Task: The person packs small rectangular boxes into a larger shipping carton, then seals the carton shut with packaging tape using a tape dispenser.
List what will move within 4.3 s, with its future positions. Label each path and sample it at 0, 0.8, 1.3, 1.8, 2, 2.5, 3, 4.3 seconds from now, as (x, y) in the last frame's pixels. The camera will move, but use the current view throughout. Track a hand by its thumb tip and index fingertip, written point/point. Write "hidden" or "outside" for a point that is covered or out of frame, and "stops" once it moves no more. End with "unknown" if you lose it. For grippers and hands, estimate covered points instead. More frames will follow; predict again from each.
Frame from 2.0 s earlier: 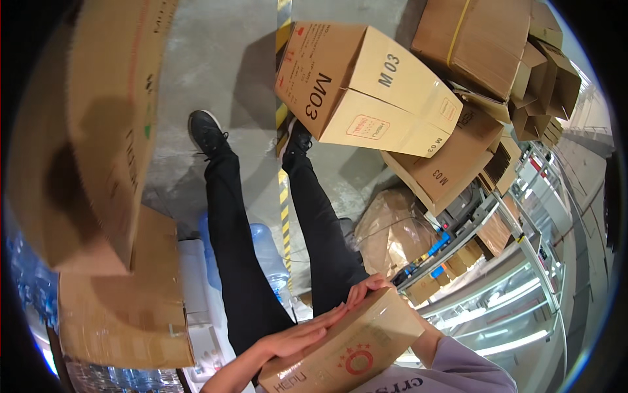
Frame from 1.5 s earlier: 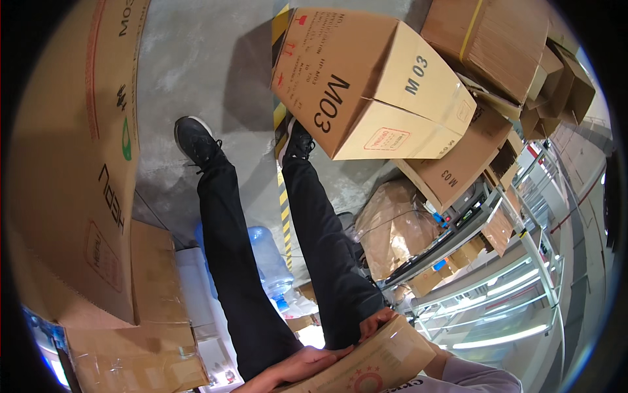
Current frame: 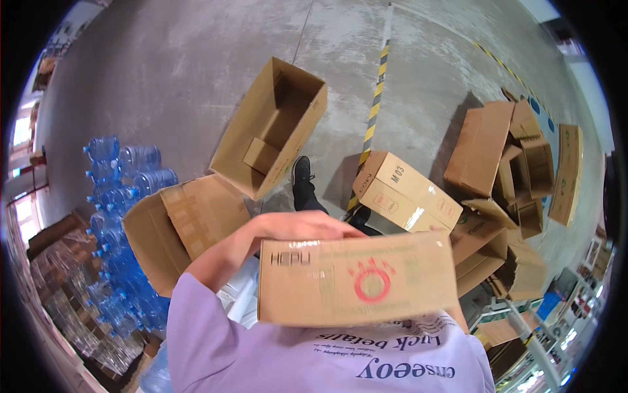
taped small cardboard box with red logo: (357, 279) (265, 154) (263, 114) (288, 110) (284, 109) (304, 123) (302, 127) (296, 125)
taped small cardboard box with red logo: (260, 155) (260, 155) (260, 155) (260, 155) (260, 155) (270, 165) (270, 157) (257, 163)
left hand: (342, 239)/(361, 243) (252, 182)/(245, 135) (279, 142)/(258, 108) (285, 108)/(280, 95) (245, 150)/(245, 151) (281, 153)/(283, 150) (270, 151)/(275, 154) (275, 182)/(278, 171)
right hand: (454, 232)/(439, 231) (321, 144)/(319, 154) (266, 113)/(301, 109) (290, 85)/(321, 80) (277, 95)/(311, 77) (285, 107)/(300, 88) (284, 109)/(298, 88) (279, 122)/(287, 97)

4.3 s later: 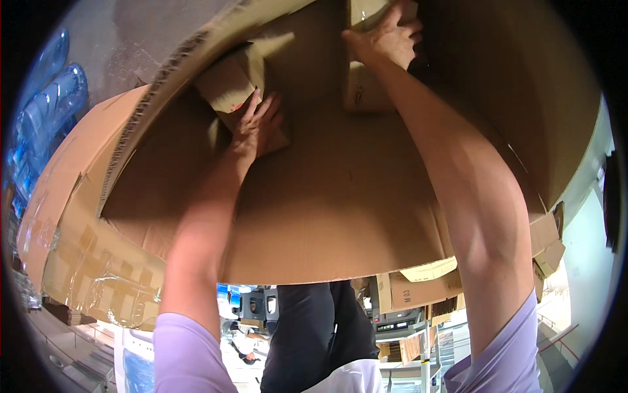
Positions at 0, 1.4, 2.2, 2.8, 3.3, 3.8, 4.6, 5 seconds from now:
taped small cardboard box with red logo: (378, 59) (349, 71) (349, 137) (292, 75) (277, 83) outside hidden hidden
taped small cardboard box with red logo: (240, 98) (216, 126) (226, 145) (217, 135) (202, 126) outside hidden hidden
left hand: (264, 135)/(278, 111) (258, 106)/(215, 88) (257, 112)/(233, 92) (255, 107)/(234, 82) (273, 108)/(235, 89) (268, 192)/(258, 189) (388, 332)/(389, 330) (376, 348)/(379, 348)
right hand: (346, 33)/outside (353, 47)/(439, 45) (319, 140)/(404, 3) (253, 76)/(281, 25) (305, 61)/(306, 72) outside/(325, 373) (340, 355)/(328, 350) (335, 342)/(332, 338)

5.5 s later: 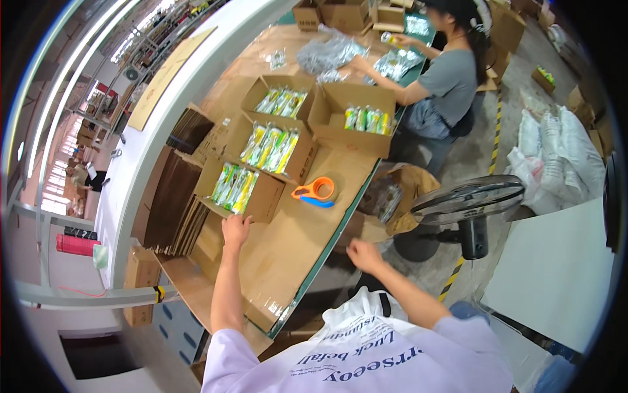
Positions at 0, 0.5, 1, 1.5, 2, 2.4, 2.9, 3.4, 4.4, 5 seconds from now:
open box of yellow-green packets: (237, 190) (265, 242) (262, 255) (271, 255) (270, 258) (266, 251) (266, 251) (266, 251) (268, 259) (255, 276)
open box of yellow-green packets: (271, 148) (271, 148) (271, 148) (271, 152) (258, 173) (263, 170) (245, 198) (224, 251) (219, 243) (219, 243)
open box of yellow-green packets: (281, 102) (281, 102) (281, 102) (281, 102) (281, 102) (281, 102) (281, 102) (289, 104) (256, 151) (256, 151)
left hand: (251, 219)/(244, 222) (300, 269)/(296, 281) (308, 244)/(303, 256) (282, 296)/(283, 285) (279, 299)/(282, 287) (221, 211)/(219, 213) (217, 233)/(216, 230) (215, 293)/(213, 289) (243, 296)/(253, 290) (267, 306)/(259, 305)
right hand: (349, 249)/(354, 250) (319, 207)/(329, 198) (326, 205)/(331, 190) (306, 161)/(312, 138) (295, 160)/(299, 143) (289, 165)/(299, 137) (256, 182)/(264, 160) (274, 127)/(275, 124) (295, 216)/(294, 226) (265, 240)/(264, 234)

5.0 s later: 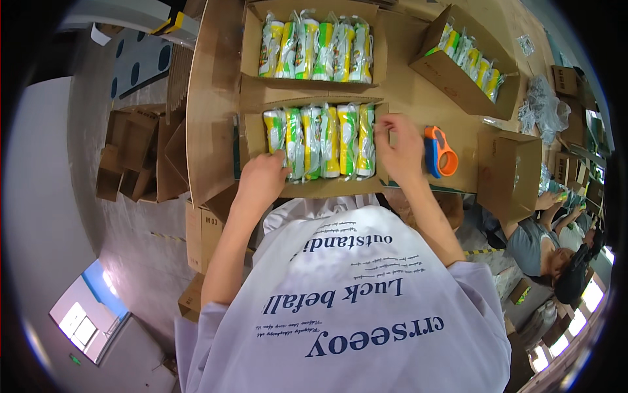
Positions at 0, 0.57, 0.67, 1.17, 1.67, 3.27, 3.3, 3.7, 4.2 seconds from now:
left hand: (281, 172)/(274, 162) (279, 174)/(278, 166) (276, 176)/(278, 168) (274, 176)/(280, 171) (282, 177)/(277, 165) (278, 172)/(276, 160) (277, 169)/(275, 156) (277, 164)/(277, 148) (284, 132)/(280, 112)
right hand: (377, 133)/(382, 124) (389, 150)/(390, 146) (373, 152)/(372, 148) (302, 175)/(296, 171) (306, 169)/(297, 165) (298, 174)/(290, 169) (298, 176)/(290, 170) (297, 174)/(287, 169) (308, 131)/(294, 111)

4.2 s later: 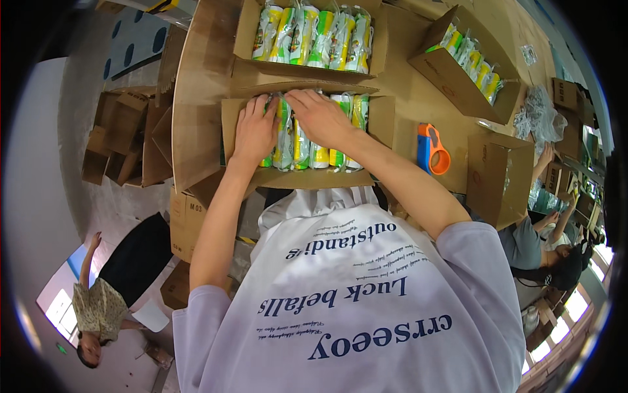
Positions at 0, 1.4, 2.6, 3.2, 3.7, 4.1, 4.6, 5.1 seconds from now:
left hand: (276, 118)/(273, 97) (306, 168)/(309, 115) (332, 161)/(350, 115) (333, 157)/(357, 111) (341, 145)/(363, 107) (349, 158)/(349, 112) (237, 155)/(236, 124) (301, 164)/(303, 118)
right hand: (301, 119)/(289, 98) (327, 115)/(322, 96) (355, 172)/(361, 159) (346, 167)/(354, 156) (348, 165)/(355, 154) (372, 130)/(376, 112) (325, 147)/(322, 112) (317, 158)/(305, 125)

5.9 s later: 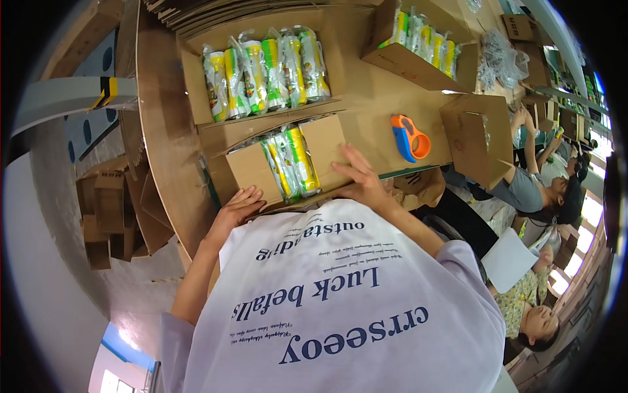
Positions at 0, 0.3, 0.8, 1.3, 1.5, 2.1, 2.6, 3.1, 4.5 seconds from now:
left hand: (252, 219)/(263, 204) (260, 204)/(234, 187) (267, 192)/(261, 169) (254, 150)/(240, 125) (276, 153)/(280, 123) (274, 122)/(269, 125) (288, 153)/(289, 125) (275, 158)/(263, 138) (294, 149)/(281, 133)
right hand: (338, 194)/(341, 156) (326, 179)/(346, 154) (289, 204)/(272, 185) (289, 202)/(271, 182) (289, 198)/(271, 180) (282, 155)/(272, 140) (289, 172)/(283, 166) (287, 141)/(287, 122) (304, 146)/(311, 128)

